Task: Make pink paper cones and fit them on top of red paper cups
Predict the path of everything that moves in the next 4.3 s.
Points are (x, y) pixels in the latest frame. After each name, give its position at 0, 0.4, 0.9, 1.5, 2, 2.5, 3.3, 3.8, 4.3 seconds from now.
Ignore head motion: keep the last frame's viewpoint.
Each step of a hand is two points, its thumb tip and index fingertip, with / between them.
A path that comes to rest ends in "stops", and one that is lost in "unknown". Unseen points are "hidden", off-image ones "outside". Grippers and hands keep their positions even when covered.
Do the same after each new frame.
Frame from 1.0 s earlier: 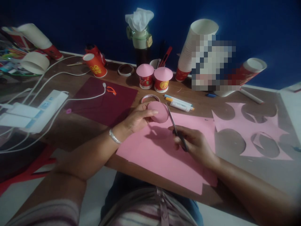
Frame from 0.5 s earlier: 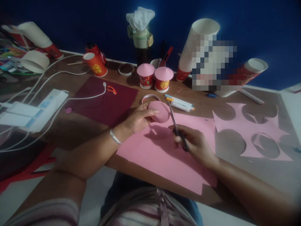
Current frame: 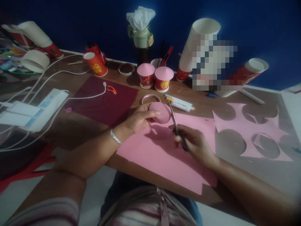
black-handled scissors: (176, 128) (177, 128) (177, 128) (177, 129) (177, 129) (177, 130) (224, 106) (192, 114) (182, 118)
left hand: (161, 112)/(162, 111) (161, 112)/(160, 112) (161, 113)/(161, 110) (160, 111)/(161, 109) (160, 111)/(160, 109) (159, 111)/(159, 110) (159, 105)/(159, 100) (162, 110)/(162, 107) (160, 105)/(162, 109)
right hand: (172, 136)/(169, 131) (172, 135)/(169, 132) (173, 135)/(169, 133) (173, 136)/(168, 134) (173, 136)/(168, 133) (174, 136)/(168, 133) (231, 104)/(211, 109) (188, 119)/(187, 115) (183, 125)/(183, 118)

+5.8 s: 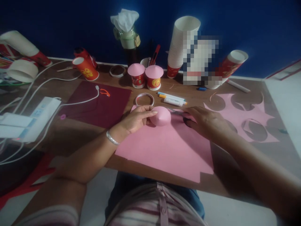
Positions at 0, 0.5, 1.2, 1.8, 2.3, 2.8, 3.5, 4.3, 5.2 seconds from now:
pink paper cone: (161, 116) (157, 118) (162, 121) (167, 121) (164, 121) (162, 112) (164, 111) (160, 109) (141, 113)
black-handled scissors: (184, 114) (182, 111) (178, 111) (179, 111) (178, 111) (193, 114) (199, 113) stops
left hand: (158, 111)/(155, 113) (159, 114)/(155, 115) (161, 115)/(156, 116) (163, 121)/(163, 112) (164, 120)/(162, 110) (157, 109)/(155, 105) (159, 111)/(157, 107) (155, 106)/(153, 105) (136, 109)/(136, 106)
right hand: (187, 119)/(182, 110) (185, 117)/(181, 109) (174, 122)/(174, 112) (175, 120)/(177, 113) (175, 118)/(177, 112) (201, 118)/(195, 113) (166, 113)/(168, 117) (166, 114)/(168, 121) (163, 122)/(156, 121)

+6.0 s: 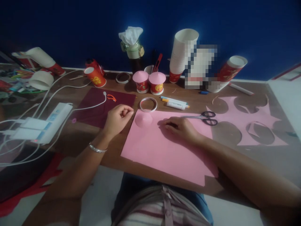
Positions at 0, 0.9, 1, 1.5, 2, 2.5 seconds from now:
left hand: (132, 112)/(131, 112) (131, 126)/(130, 127) (135, 147)/(138, 136) (146, 160)/(148, 161) (159, 161)/(159, 164) (163, 135)/(157, 139)
right hand: (166, 125)/(160, 124) (160, 132)/(158, 129) (165, 139)/(163, 134) (209, 142)/(203, 134) (184, 130)/(179, 129) (161, 132)/(161, 131)

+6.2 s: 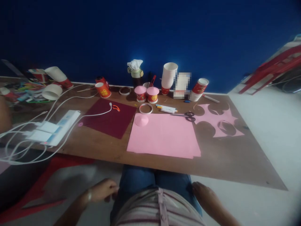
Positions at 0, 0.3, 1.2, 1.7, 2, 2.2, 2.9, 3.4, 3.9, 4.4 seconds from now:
red paper cup: hidden hidden hidden hidden hidden hidden hidden (172, 66) (168, 67) (174, 47)
thin tape roll: (146, 109) (146, 109) (146, 109) (149, 113) (144, 109) (140, 107) (137, 106) stops
left hand: (123, 192)/(114, 202) (138, 136)/(134, 142) (145, 114)/(146, 114) (150, 120)/(150, 119) (144, 113)/(144, 114) (140, 111)/(140, 112) (144, 111)/(144, 112) (165, 87)/(159, 73) (174, 73)/(169, 63) (174, 76)/(169, 66)
right hand: (188, 186)/(191, 194) (180, 140)/(180, 146) (150, 133)/(150, 132) (152, 134)/(154, 132) (152, 131)/(153, 130) (153, 131)/(153, 130) (152, 130)/(154, 130) (177, 75)/(174, 74) (167, 71)/(168, 72) (178, 45)/(177, 50)

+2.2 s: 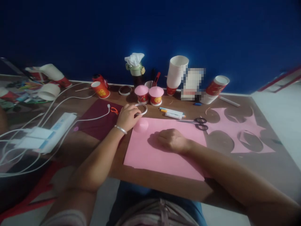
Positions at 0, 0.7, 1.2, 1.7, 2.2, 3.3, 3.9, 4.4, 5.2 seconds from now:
red paper cup: hidden hidden (185, 56) (179, 57) (189, 23) (160, 135) (167, 136) (198, 154) (198, 154)
white marker with light blue tip: (171, 110) (171, 110) (171, 110) (171, 110) (171, 110) (171, 110) (171, 110) (170, 110) (169, 118)
left hand: (141, 115)/(140, 115) (145, 116)/(145, 116) (170, 87)/(164, 69) (182, 68)/(176, 55) (183, 72)/(176, 59) (142, 132)/(144, 117) (164, 131)/(167, 118) (156, 124)/(158, 125) (160, 124)/(159, 114)
right hand: (155, 141)/(154, 140) (153, 140)/(156, 140) (188, 72)/(184, 70) (175, 66)/(176, 68) (192, 27)/(190, 36) (165, 128)/(166, 131) (174, 119)/(171, 121) (180, 110)/(177, 110) (177, 113)/(178, 115)

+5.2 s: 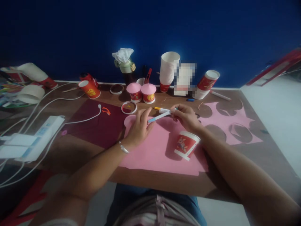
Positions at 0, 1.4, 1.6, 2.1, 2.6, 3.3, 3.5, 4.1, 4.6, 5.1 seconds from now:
red paper cup: (187, 146) (187, 146) (187, 146) (187, 146) (199, 152) (152, 118) (150, 112) (147, 117) (148, 118) (148, 115)
white marker with light blue tip: (163, 115) (174, 108) (175, 107) (174, 107) (176, 106) (168, 109) (171, 109) (174, 110) (165, 121) (166, 121)
left hand: (153, 122)/(152, 112) (152, 114)/(152, 116) (154, 115)/(154, 115) (152, 115)/(154, 112) (202, 168)/(197, 135) (161, 128)/(153, 112) (156, 123)/(145, 109) (143, 115)/(150, 117) (156, 125)/(157, 119) (153, 125)/(155, 119)
right hand: (170, 110)/(172, 112) (180, 102)/(180, 105) (180, 102)/(179, 105) (179, 103)/(179, 105) (179, 103)/(178, 104) (164, 122)/(167, 113) (163, 119)/(170, 114) (161, 125)/(171, 117) (166, 129)/(157, 130) (164, 132)/(161, 131)

